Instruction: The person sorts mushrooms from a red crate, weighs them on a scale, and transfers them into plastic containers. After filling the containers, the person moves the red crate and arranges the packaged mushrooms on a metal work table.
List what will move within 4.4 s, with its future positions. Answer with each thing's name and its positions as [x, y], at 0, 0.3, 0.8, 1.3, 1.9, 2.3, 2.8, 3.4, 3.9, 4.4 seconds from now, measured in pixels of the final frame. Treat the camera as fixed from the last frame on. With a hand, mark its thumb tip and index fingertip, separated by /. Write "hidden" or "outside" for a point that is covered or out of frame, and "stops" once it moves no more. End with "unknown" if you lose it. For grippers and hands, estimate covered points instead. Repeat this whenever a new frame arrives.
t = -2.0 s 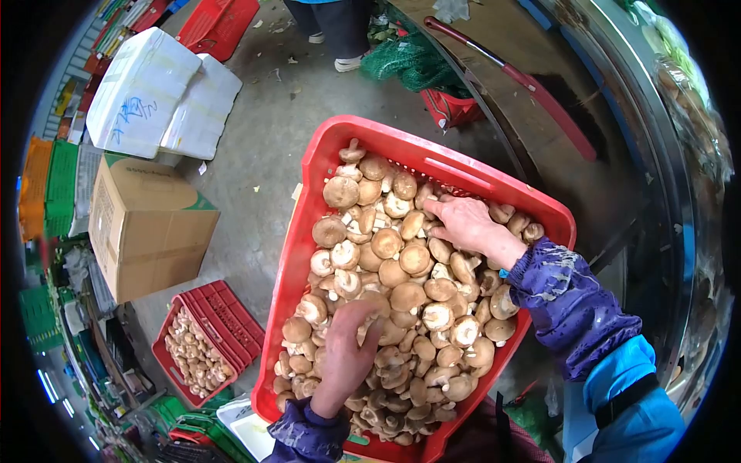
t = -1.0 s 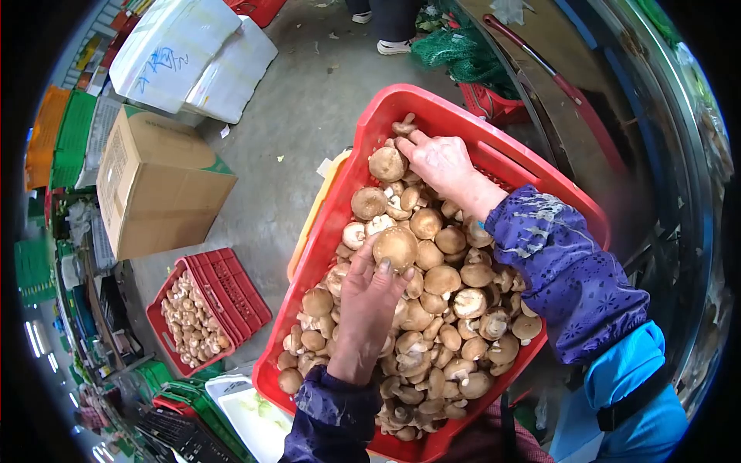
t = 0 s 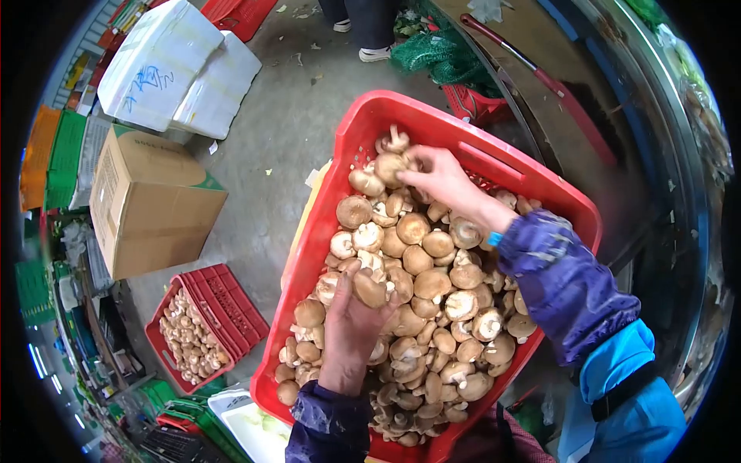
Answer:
brown mushroom: [369, 288] [389, 278] [387, 299] [386, 297] [384, 314] [382, 326] [376, 351] hidden hidden hidden
brown mushroom: [390, 169] [400, 237] [357, 288] [357, 284] [355, 310] [354, 329] [337, 353] hidden hidden hidden
large brown mushroom: hidden hidden hidden [417, 216] [393, 312] [359, 294] [342, 320] hidden hidden hidden
light brown mushroom: hidden hidden hidden hidden hidden [382, 146] [395, 189] outside hidden hidden
left hand: [346, 277]/[359, 262] [365, 264]/[377, 248] [338, 280]/[376, 272] [333, 273]/[374, 264] [396, 326]/[391, 278] [339, 318]/[361, 273] [316, 344]/[350, 289] unknown
right hand: [401, 174]/[403, 170] [423, 233]/[416, 233] [401, 169]/[390, 158] [411, 246]/[415, 189] [427, 300]/[393, 260] [393, 151]/[396, 149] [411, 184]/[397, 189] unknown

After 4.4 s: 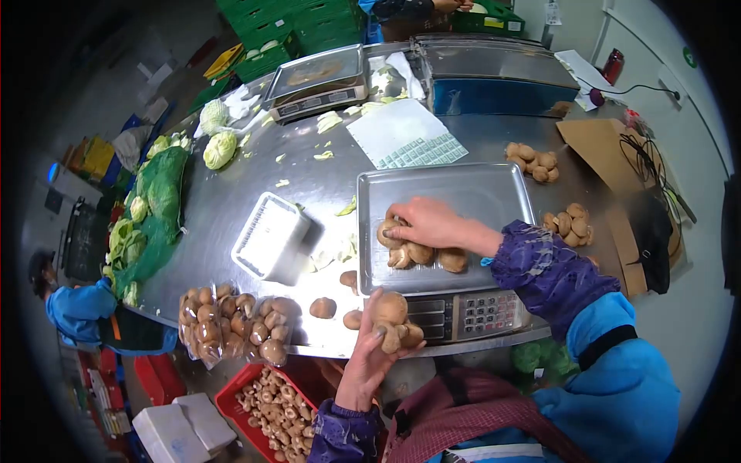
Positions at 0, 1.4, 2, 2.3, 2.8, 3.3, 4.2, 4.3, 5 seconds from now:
large brown mushroom: [389, 309] [406, 231] stops
left hand: [385, 329]/[380, 292] [411, 282]/[433, 280] [406, 239]/[393, 223] [400, 231]/[392, 222] [398, 236]/[398, 217] [314, 294]/[320, 282] [314, 433]/[316, 428] [299, 439]/[300, 434] [272, 368]/[261, 369]
right hand: [395, 234]/[396, 216] [446, 303]/[430, 273] [441, 247]/[434, 209] [432, 253]/[421, 216] [430, 257]/[419, 215] [496, 221]/[485, 203] [392, 398]/[397, 399] [367, 420]/[369, 419] [378, 430]/[380, 427]

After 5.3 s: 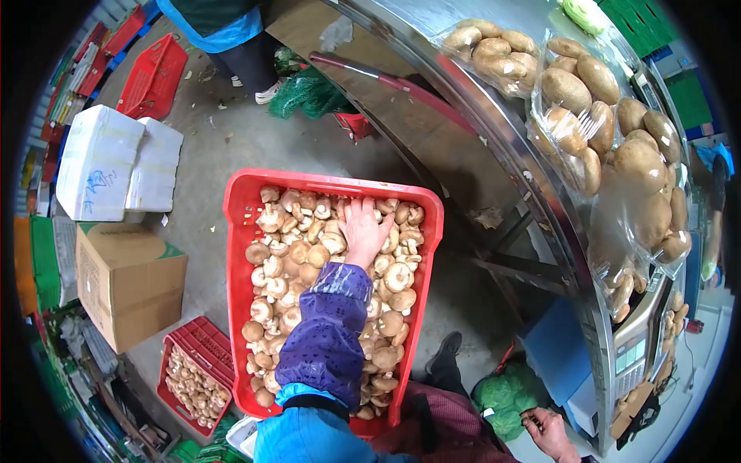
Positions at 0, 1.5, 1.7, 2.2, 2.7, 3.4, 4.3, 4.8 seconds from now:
round brown mushroom with white stem: hidden [495, 347] [499, 354] [500, 371] [575, 393] [669, 312] stops
round brown mushroom: hidden hidden hidden [388, 247] [539, 333] hidden [624, 408] [671, 351]
left hand: [391, 218]/[369, 197] [366, 212]/[363, 199] [371, 212]/[377, 207] [377, 256]/[387, 244] [547, 354]/[542, 322] unknown
right hand: [529, 423]/[531, 419] [484, 360]/[496, 325] [489, 367]/[501, 333] [492, 386]/[498, 353] [586, 402]/[583, 385] [672, 322]/[681, 313] [629, 423]/[636, 402] [668, 364]/[681, 350]

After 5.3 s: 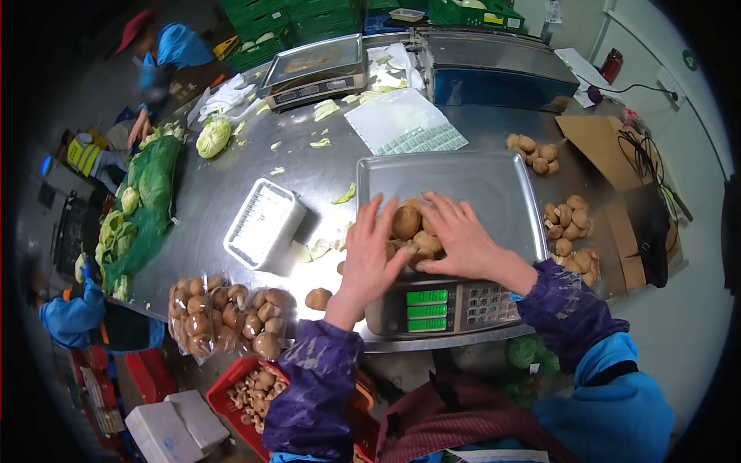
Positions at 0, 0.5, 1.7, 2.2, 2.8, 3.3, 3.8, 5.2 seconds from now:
clear plastic tray of mushrooms: [411, 231] [411, 231] [411, 231] [411, 231] [457, 206] [493, 87] [506, 55] [500, 58]
large brown mushroom: [405, 221] [405, 221] [405, 221] [405, 221] [441, 196] [480, 79] [498, 47] hidden
light brown mushroom: [383, 228] [383, 228] [383, 228] [383, 228] [420, 203] [463, 83] [486, 49] hidden
round brown mushroom with white stem: [380, 252] [380, 252] [380, 252] [380, 252] [421, 228] [464, 99] [487, 57] hidden
round brown mushroom: hidden hidden [422, 259] [422, 259] [464, 224] [502, 97] [515, 60] hidden
left hand: [409, 249]/[391, 201] [413, 236]/[401, 202] [324, 229]/[331, 216] [356, 217]/[360, 207] [393, 179]/[389, 188] [441, 52]/[433, 71] [474, 21]/[464, 36] [355, 318]/[327, 287]
right hand: [425, 259]/[425, 198] [424, 267]/[419, 210] [512, 212]/[503, 197] [483, 218]/[486, 203] [501, 187]/[496, 171] [524, 78]/[521, 75] [527, 44]/[528, 51] [355, 282]/[341, 267]

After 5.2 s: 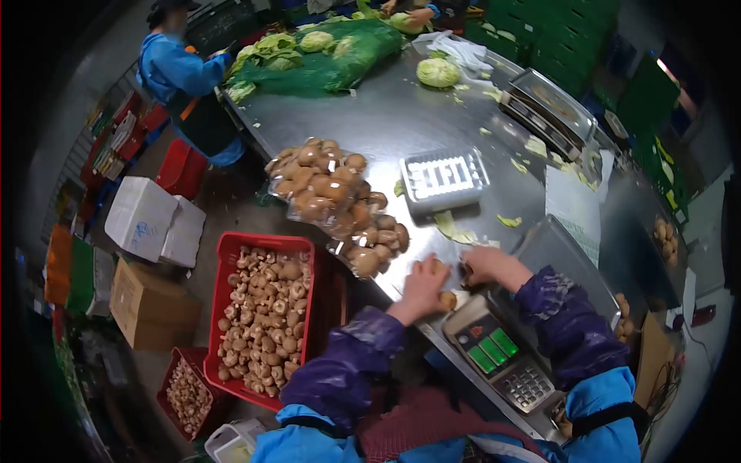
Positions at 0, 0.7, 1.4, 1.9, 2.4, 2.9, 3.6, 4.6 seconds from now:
large red crate of mushrooms: [263, 318] [263, 318] [256, 325] [271, 323] [275, 327] [228, 378] [170, 396] [149, 384]
small round brown mushroom: [446, 301] [380, 338] hidden hidden hidden hidden hidden hidden
dark brown mushroom: [467, 272] [419, 318] hidden hidden hidden hidden hidden hidden
left hand: [443, 307]/[449, 267] [380, 345]/[364, 330] [248, 394]/[246, 398] [243, 389]/[252, 390] [244, 390]/[253, 392] [205, 434]/[213, 435] [177, 452]/[182, 453] [148, 422]/[152, 423]
right hand: [470, 285]/[468, 264] [422, 334]/[423, 306] [267, 314]/[270, 292] [273, 240]/[274, 229] [280, 241]/[286, 234] [229, 291]/[232, 293] [151, 321]/[152, 321] [145, 328]/[146, 328]

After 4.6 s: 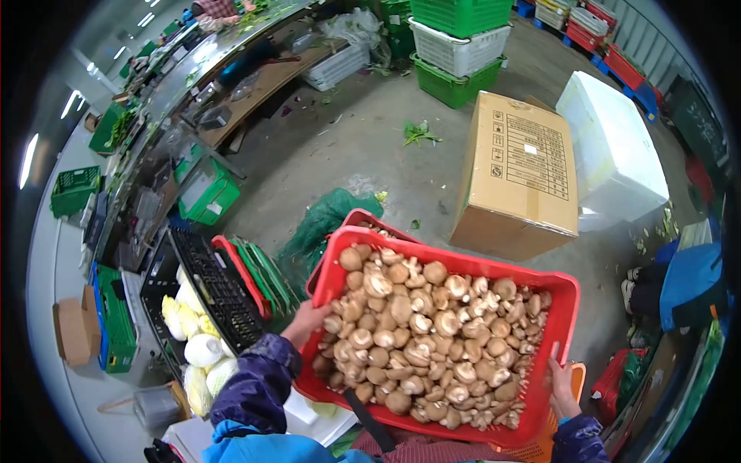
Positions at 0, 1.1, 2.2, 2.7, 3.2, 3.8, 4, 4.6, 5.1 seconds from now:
large red crate of mushrooms: [434, 336] [387, 266] [427, 292] [478, 367] hidden hidden hidden hidden hidden
left hand: [329, 307]/[330, 311] [312, 231]/[305, 240] [315, 292]/[302, 276] unknown
right hand: [551, 360]/[552, 363] [498, 328]/[495, 337] [468, 342]/[467, 344] unknown

